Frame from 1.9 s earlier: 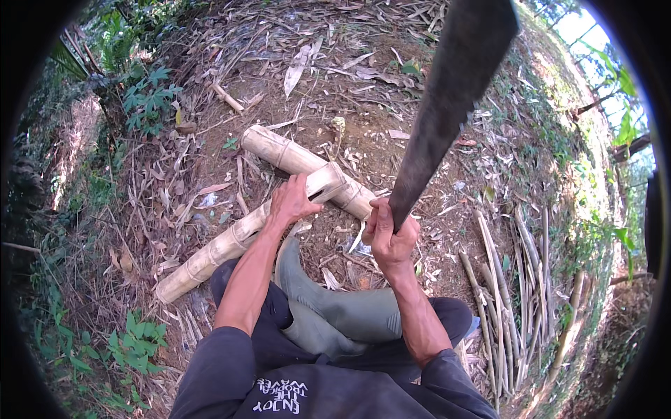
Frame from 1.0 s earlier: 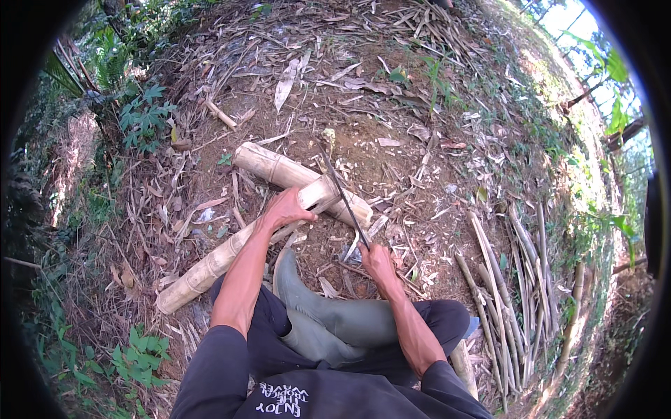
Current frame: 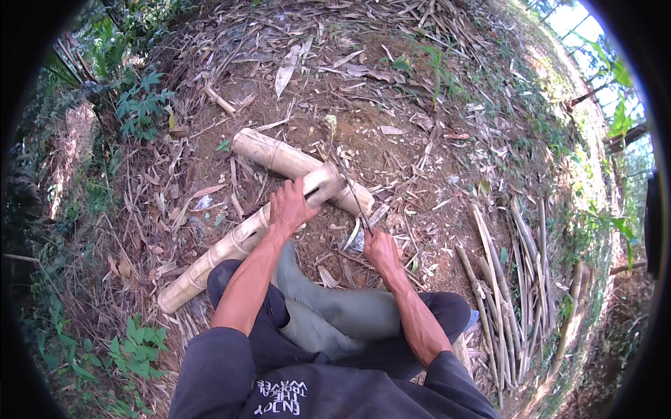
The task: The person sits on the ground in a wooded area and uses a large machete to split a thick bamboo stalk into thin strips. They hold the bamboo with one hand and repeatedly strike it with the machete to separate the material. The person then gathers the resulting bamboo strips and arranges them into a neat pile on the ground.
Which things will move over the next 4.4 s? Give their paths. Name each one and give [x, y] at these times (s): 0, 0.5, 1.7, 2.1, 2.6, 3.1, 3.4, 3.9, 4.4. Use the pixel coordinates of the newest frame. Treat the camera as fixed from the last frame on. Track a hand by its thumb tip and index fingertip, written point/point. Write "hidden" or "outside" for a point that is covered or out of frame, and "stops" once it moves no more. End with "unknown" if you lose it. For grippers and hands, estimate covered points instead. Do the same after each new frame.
large machete with wooden handle: [352, 193] [356, 182] [423, 151] [350, 191] [349, 196] [351, 168] [345, 150] [342, 146] [338, 145]
left hand: [316, 211]/[302, 181] [312, 209]/[299, 180] [313, 211]/[298, 189] [311, 214]/[293, 179] [301, 215]/[289, 179] stops
right hand: [367, 230]/[370, 236] [365, 224]/[365, 228] [368, 215]/[365, 216] [366, 230]/[371, 241] [359, 228]/[363, 239] [355, 218]/[357, 223] [354, 206]/[355, 212] [350, 202]/[352, 210] [350, 202]/[353, 208]

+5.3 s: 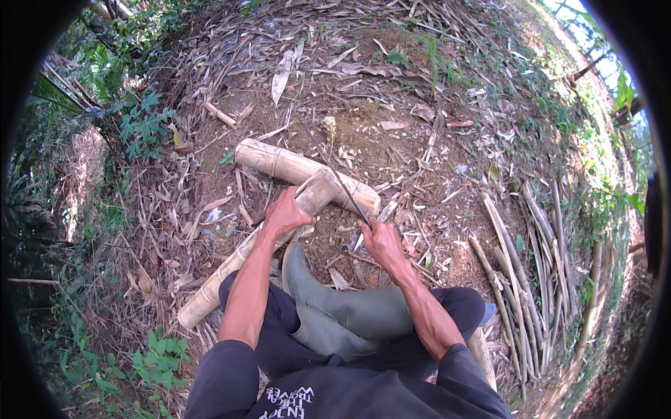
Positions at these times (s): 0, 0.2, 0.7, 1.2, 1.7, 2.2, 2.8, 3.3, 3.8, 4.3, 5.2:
large machete with wooden handle: [342, 186] [362, 138] [376, 136] [349, 149] [347, 190] [344, 194] [341, 174] [359, 187] [488, 168] [436, 282] [421, 299]
left hand: [312, 223]/[300, 192] [310, 219]/[298, 190] [309, 221]/[299, 193] [303, 217]/[297, 191] [308, 218]/[302, 193] [311, 225]/[300, 194] [311, 224]/[296, 192] [289, 224]/[272, 192] [238, 280]/[225, 261] [245, 274]/[243, 254] [221, 256]/[237, 261]
right hand: [364, 224]/[367, 229] [360, 205]/[357, 207] [363, 207]/[362, 207] [355, 214]/[357, 223] [359, 224]/[363, 229] [357, 223]/[362, 234] [358, 217]/[361, 225] [373, 225]/[381, 238] [469, 205]/[456, 206] [435, 316]/[425, 317] [428, 327]/[414, 329]

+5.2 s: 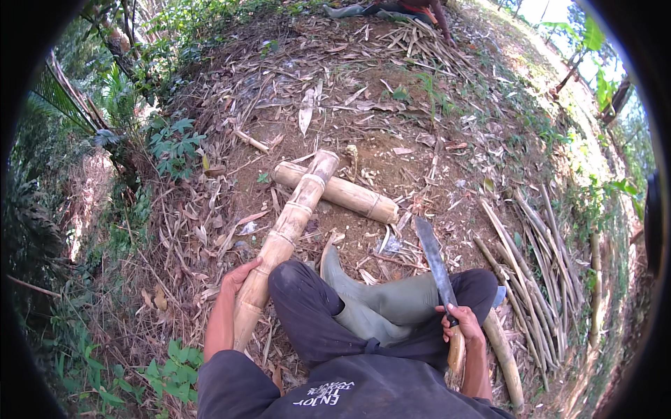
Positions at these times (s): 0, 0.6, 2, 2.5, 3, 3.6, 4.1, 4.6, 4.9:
large machete with wooden handle: [441, 281] [441, 280] [427, 217] [443, 244] [440, 280] [423, 285] [422, 279] [404, 270] [381, 244]
long thick bamboo stalk with slots: [278, 246] [295, 259] [286, 245] [274, 134] [255, 187] [180, 263] [176, 288] [202, 311] [231, 323]
left hand: [261, 259]/[272, 267] [287, 282]/[279, 266] [309, 227]/[287, 195] [292, 171]/[245, 116] [290, 193]/[243, 171] [136, 278]/[98, 286] [124, 330]/[86, 309] [161, 360]/[111, 333] [194, 373]/[170, 361]
right hand: [451, 303]/[439, 310] [451, 303]/[440, 310] [430, 256]/[423, 253] [442, 284]/[430, 279] [439, 315]/[430, 311] [428, 316]/[422, 317] [430, 312]/[421, 313] [415, 311]/[408, 299] [384, 316]/[372, 299]

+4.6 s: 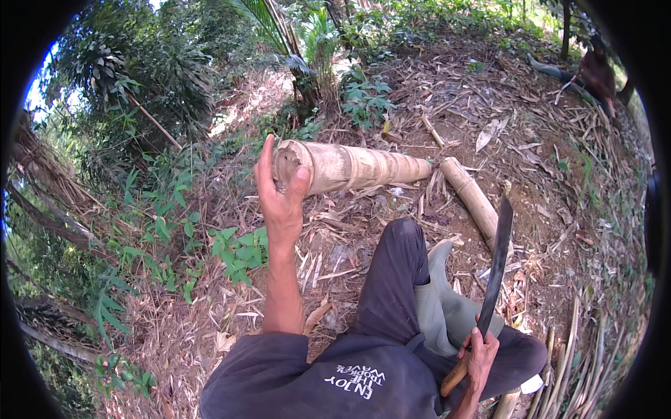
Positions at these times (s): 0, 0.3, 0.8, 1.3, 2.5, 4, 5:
large machete with wooden handle: [493, 288] [496, 233] [362, 213] [342, 240] [337, 241] [346, 237] [329, 249]
long thick bamboo stalk with slots: [359, 169] [369, 193] [391, 218] [393, 219] [391, 215] [384, 214] [382, 214]
left hand: [305, 167]/[271, 139] [314, 198]/[295, 188] [342, 240]/[337, 227] [331, 249]/[340, 233] [322, 245]/[333, 233] [314, 240]/[326, 236] [308, 239]/[325, 232]
right hand: [476, 328]/[477, 317] [460, 296]/[462, 274] [400, 303]/[406, 281] [399, 316]/[404, 286] [396, 317]/[401, 287] [398, 311]/[402, 283] [399, 310]/[402, 281]

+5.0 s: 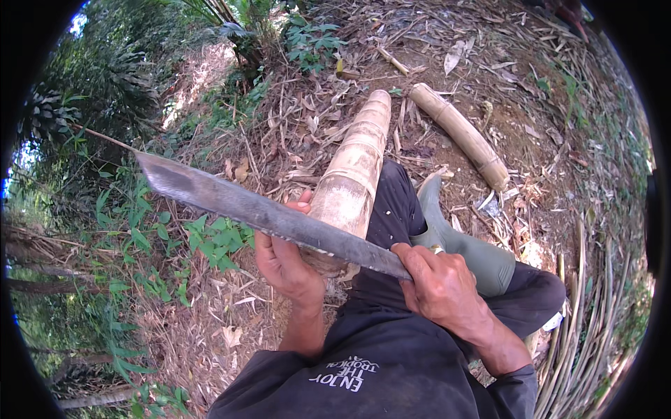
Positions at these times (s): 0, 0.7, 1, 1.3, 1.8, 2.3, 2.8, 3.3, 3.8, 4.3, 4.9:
large machete with wooden handle: [299, 227] [301, 222] [312, 158] [408, 99] [295, 158] [277, 210] [332, 175] [299, 191] [271, 205] [299, 194] [276, 211]
long thick bamboo stalk with slots: [354, 168] [355, 165] [360, 159] [376, 133] [356, 144] [362, 152] [362, 153] [357, 149] [362, 149] stops
left hand: [266, 227]/[287, 210] [273, 222]/[298, 211] [274, 210]/[302, 215] [261, 143]/[304, 149] [253, 213]/[276, 183] [285, 240]/[284, 182] [268, 222]/[285, 188] [263, 226]/[278, 190] [299, 236]/[287, 196] [279, 218]/[278, 184] [304, 221]/[286, 186]
right hand: [403, 280]/[399, 248] [405, 280]/[400, 249] [365, 258]/[375, 215] [370, 211]/[397, 164] [380, 254]/[378, 211] [396, 277]/[391, 238] [401, 262]/[398, 230] [396, 271]/[391, 238] [397, 279]/[388, 243] [396, 276]/[396, 236] [399, 288]/[397, 244]

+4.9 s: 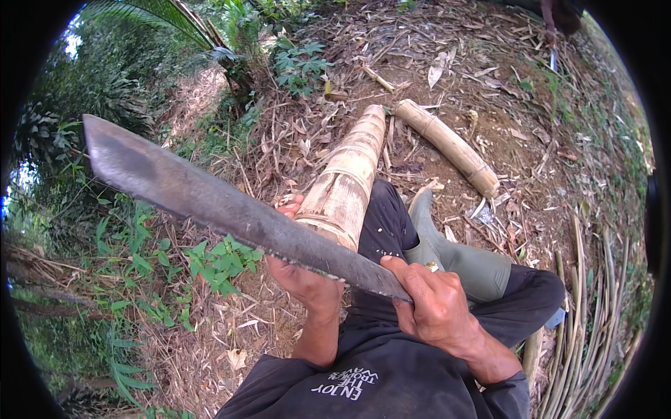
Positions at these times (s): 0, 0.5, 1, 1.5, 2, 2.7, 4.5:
large machete with wooden handle: [273, 233] [315, 207] [281, 239] [307, 223] [310, 223] [331, 200] [321, 161]
left hand: [298, 241]/[280, 209] [281, 242]/[284, 213] [303, 248]/[288, 216] [299, 248]/[292, 221] [296, 249]/[293, 223] [274, 244]/[280, 215] [286, 219]/[291, 191]
right hand: [393, 299]/[388, 258] [399, 279]/[395, 240] [400, 294]/[396, 258] [406, 283]/[402, 247] [409, 283]/[404, 250] [400, 279]/[398, 250] [392, 263]/[392, 237]

